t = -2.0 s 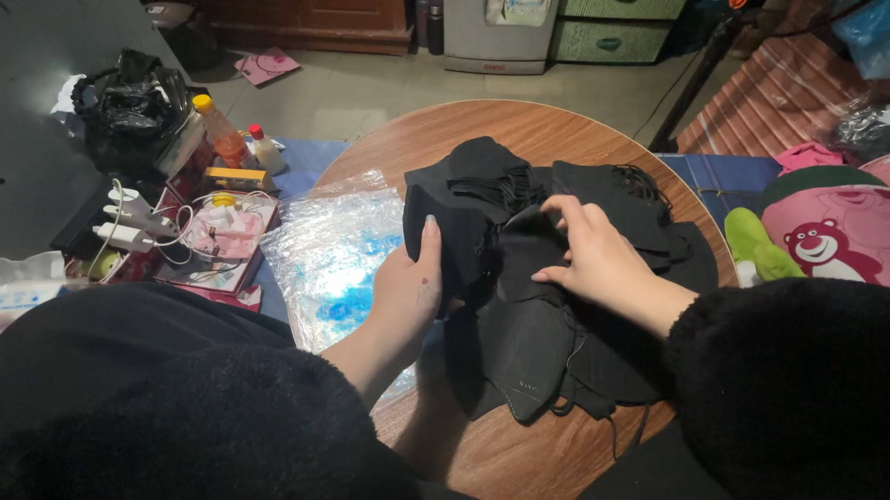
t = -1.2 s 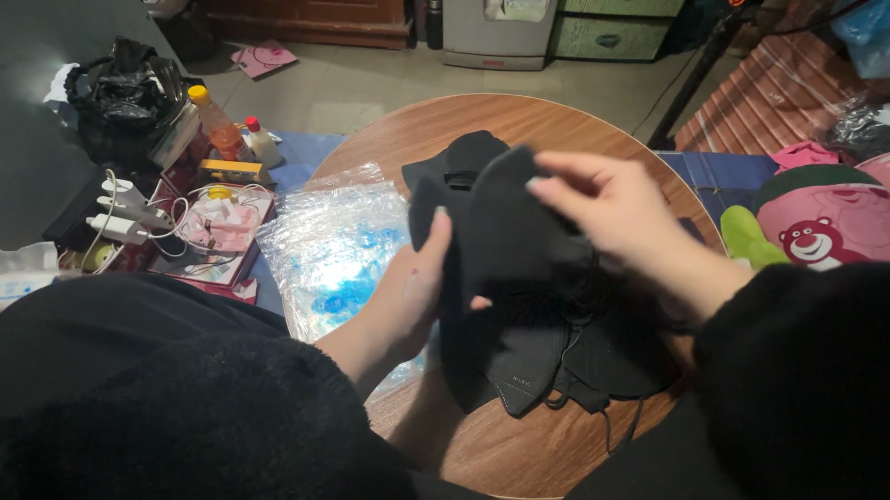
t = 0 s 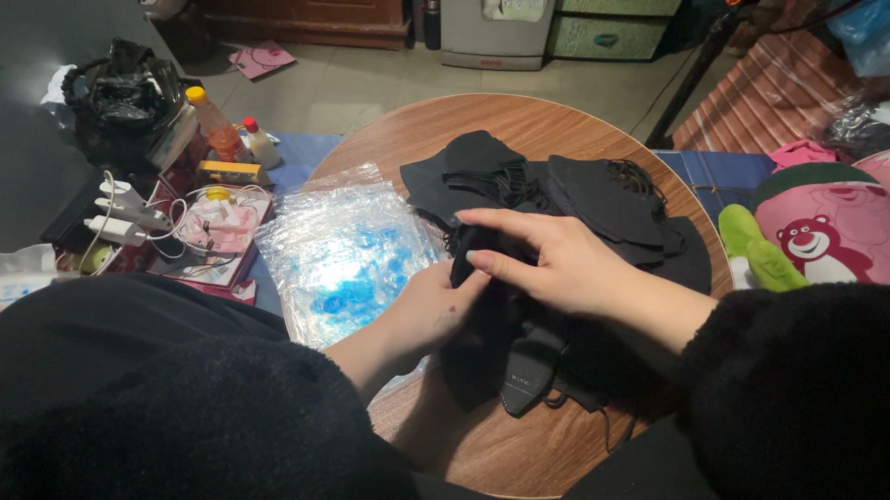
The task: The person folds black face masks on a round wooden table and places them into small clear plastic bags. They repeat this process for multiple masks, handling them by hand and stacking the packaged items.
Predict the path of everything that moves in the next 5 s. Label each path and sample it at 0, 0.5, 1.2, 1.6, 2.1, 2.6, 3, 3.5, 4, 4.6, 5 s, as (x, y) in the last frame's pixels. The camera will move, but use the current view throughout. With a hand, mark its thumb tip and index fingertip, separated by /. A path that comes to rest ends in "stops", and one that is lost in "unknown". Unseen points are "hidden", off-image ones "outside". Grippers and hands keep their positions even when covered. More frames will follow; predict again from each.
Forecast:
stack of folded black face masks: (480, 257) (483, 256) (483, 255) (483, 256) (439, 242) (443, 240) (444, 241) (443, 239) (440, 226) (475, 257) (476, 247)
black face mask: hidden hidden hidden hidden (526, 251) (525, 248) (525, 248) (529, 242) (496, 236) (485, 254) hidden
left hand: (502, 255)/(494, 286) (477, 277)/(477, 284) (474, 287)/(473, 269) (472, 286)/(471, 272) (418, 205)/(437, 246) (419, 206)/(439, 247) (420, 204)/(441, 247) (423, 202)/(444, 246) (465, 197)/(486, 243) (506, 218)/(504, 249) (492, 259)/(489, 268)
right hand: (474, 253)/(461, 210) (465, 254)/(478, 208) (463, 256)/(470, 214) (464, 261)/(470, 217) (532, 253)/(549, 213) (530, 269)/(549, 211) (532, 268)/(549, 213) (537, 211)/(554, 216) (511, 205)/(509, 173) (499, 217)/(488, 190) (487, 217)/(489, 188)

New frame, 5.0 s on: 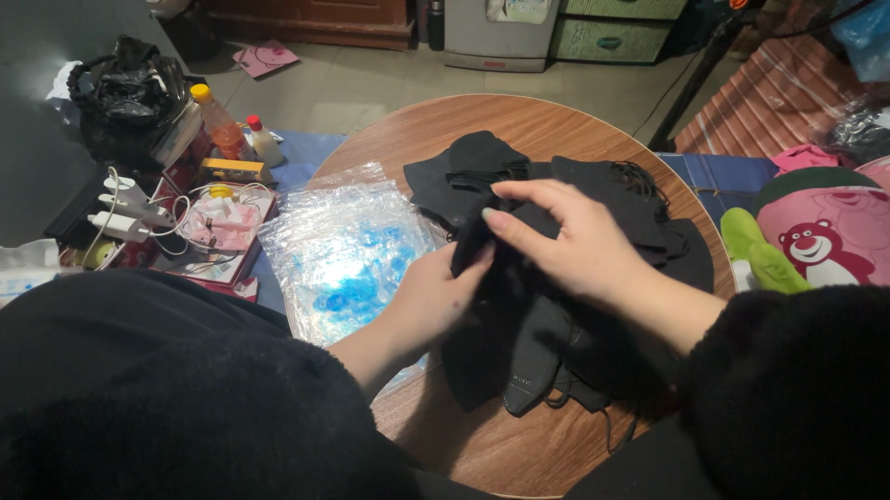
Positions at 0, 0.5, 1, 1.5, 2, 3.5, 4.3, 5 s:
stack of folded black face masks: (480, 247) (491, 248) (490, 249) (483, 248) (452, 242) (481, 260) (480, 255) (451, 241)
black face mask: hidden hidden hidden hidden (534, 250) (490, 258) hidden hidden
left hand: (496, 259)/(492, 268) (481, 282)/(479, 263) (479, 286)/(478, 262) (489, 258)/(487, 264) (437, 208)/(447, 247) (516, 222)/(513, 257) (490, 266)/(489, 276) (453, 194)/(455, 248)
right hand: (492, 217)/(493, 189) (467, 244)/(479, 204) (468, 250)/(474, 207) (477, 249)/(478, 219) (534, 268)/(553, 222) (500, 228)/(493, 200) (471, 258)/(459, 212) (522, 250)/(525, 217)

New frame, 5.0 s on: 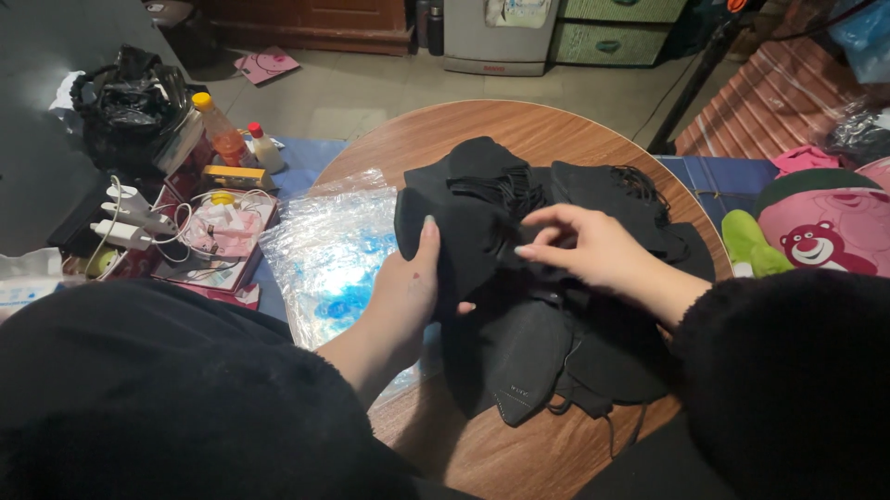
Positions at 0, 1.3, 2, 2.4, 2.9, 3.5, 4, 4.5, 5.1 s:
stack of folded black face masks: (452, 247) (444, 236) (483, 266) (482, 253) (492, 244) stops
black face mask: (542, 275) (502, 242) (493, 264) hidden hidden hidden hidden hidden hidden
left hand: (454, 201)/(455, 254) (476, 210)/(488, 251) (515, 238)/(514, 262) (498, 253)/(491, 274) (489, 280)/(489, 259) stops
right hand: (522, 255)/(526, 222) (517, 210)/(518, 182) (505, 220)/(490, 196) (483, 237)/(485, 207) (469, 242)/(478, 202) (473, 249)/(478, 205) stops

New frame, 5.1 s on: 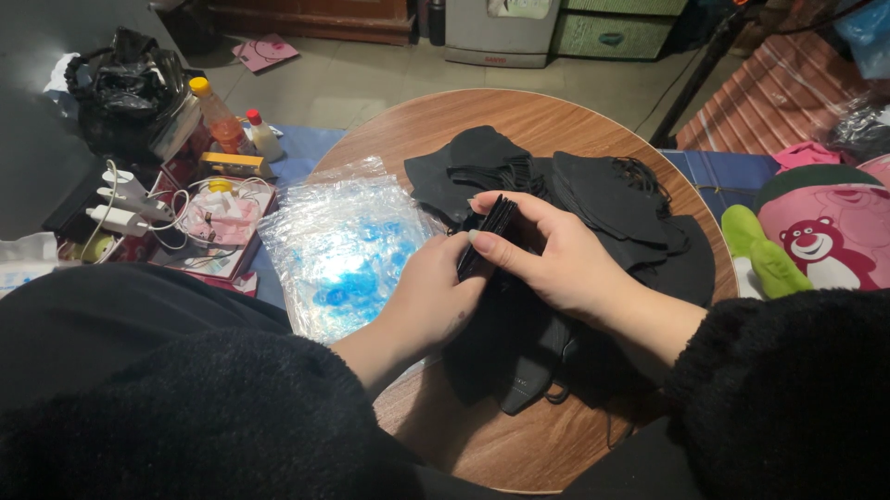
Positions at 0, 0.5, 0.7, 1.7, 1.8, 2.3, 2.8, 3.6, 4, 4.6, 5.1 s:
stack of folded black face masks: (491, 233) (491, 233) (488, 229) (431, 205) (429, 204) (411, 193) (417, 198) (425, 201) (423, 199) (451, 231) (488, 255)
black face mask with small logo: (527, 356) (527, 356) (527, 356) (517, 344) (516, 349) (595, 297) (550, 327) (543, 333) (562, 304) (510, 231) (492, 253)
left hand: (483, 272)/(481, 250) (480, 274)/(480, 254) (473, 268)/(478, 247) (427, 192)/(437, 215) (427, 193)/(436, 218) (408, 179)/(420, 203) (413, 183)/(425, 208) (422, 189)/(433, 214) (423, 185)/(432, 212) (468, 182)/(505, 230) (510, 221)/(517, 245)
right hand: (473, 237)/(478, 195) (474, 238)/(479, 197) (482, 223)/(495, 180) (528, 336)/(535, 306) (526, 338)/(532, 303) (554, 288)/(557, 258) (558, 328)/(559, 276) (540, 324)/(531, 278) (533, 246)/(505, 239) (531, 192)/(540, 136) (507, 205)/(498, 176)

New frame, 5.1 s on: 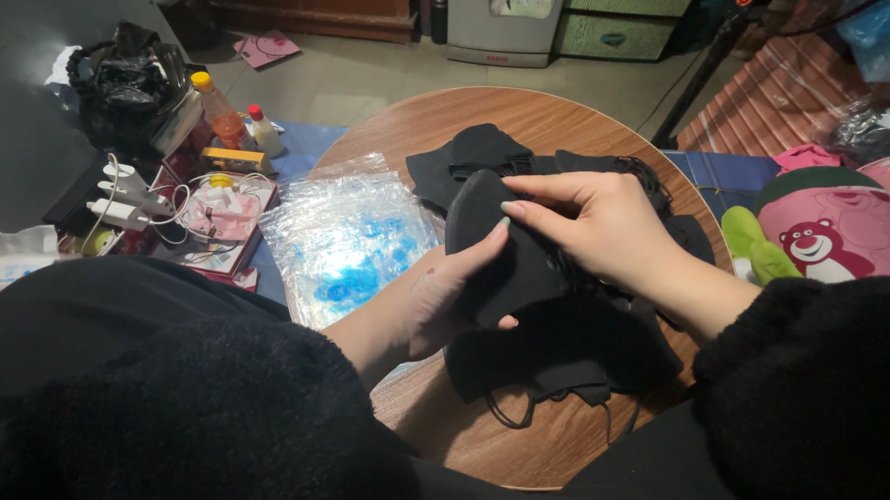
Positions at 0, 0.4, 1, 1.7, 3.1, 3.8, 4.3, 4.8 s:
stack of folded black face masks: (494, 253) (495, 256) (489, 255) (456, 219) (469, 248) (487, 256) (502, 264) (500, 264)
black face mask: (535, 357) (535, 357) (535, 357) (535, 357) (602, 227) (516, 253) (513, 262) (509, 259)
left hand: (518, 218)/(522, 244) (515, 230)/(518, 253) (507, 254)/(497, 262) (458, 181)/(454, 229) (469, 195)/(473, 241) (519, 206)/(527, 248) (533, 230)/(528, 255) (528, 242)/(520, 269)
right hand: (514, 203)/(505, 174) (511, 209)/(504, 186) (476, 255)/(464, 213) (528, 263)/(528, 240) (617, 112)/(591, 164) (508, 201)/(508, 170) (511, 212)/(505, 182) (509, 213)/(505, 191)

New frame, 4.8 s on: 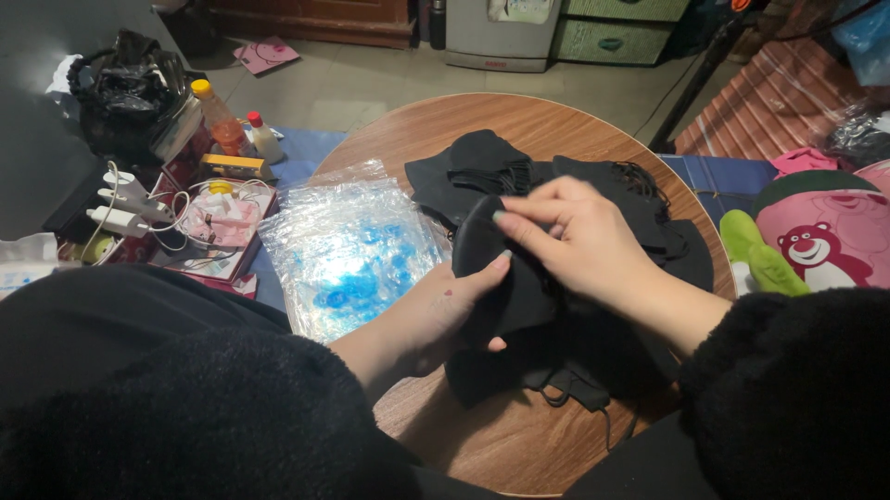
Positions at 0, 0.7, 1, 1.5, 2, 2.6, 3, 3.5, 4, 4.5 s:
stack of folded black face masks: (498, 271) (489, 259) (468, 235) (497, 253) (520, 222) (521, 234) (508, 232) (490, 242) (486, 270) (507, 267)
clear plastic bag with blue print: (349, 268) (349, 268) (349, 268) (349, 268) (370, 281) (377, 284) (376, 271) (445, 231) (461, 217) (441, 192)
left hand: (525, 249)/(518, 276) (516, 238)/(504, 275) (469, 198)/(468, 249) (495, 197)/(516, 277) (316, 242)/(291, 250) (353, 242)/(318, 235) (331, 189)/(333, 191) (419, 214)/(420, 212) (397, 185)/(410, 182) (300, 148)/(354, 156)
right hand: (507, 219)/(502, 197) (492, 261)/(480, 182) (538, 257)/(528, 222) (500, 235)/(496, 236) (536, 201)/(531, 202) (535, 216)/(533, 220) (528, 219)/(517, 234) (518, 221)/(505, 236) (499, 259)/(495, 260) (524, 248)/(514, 246)

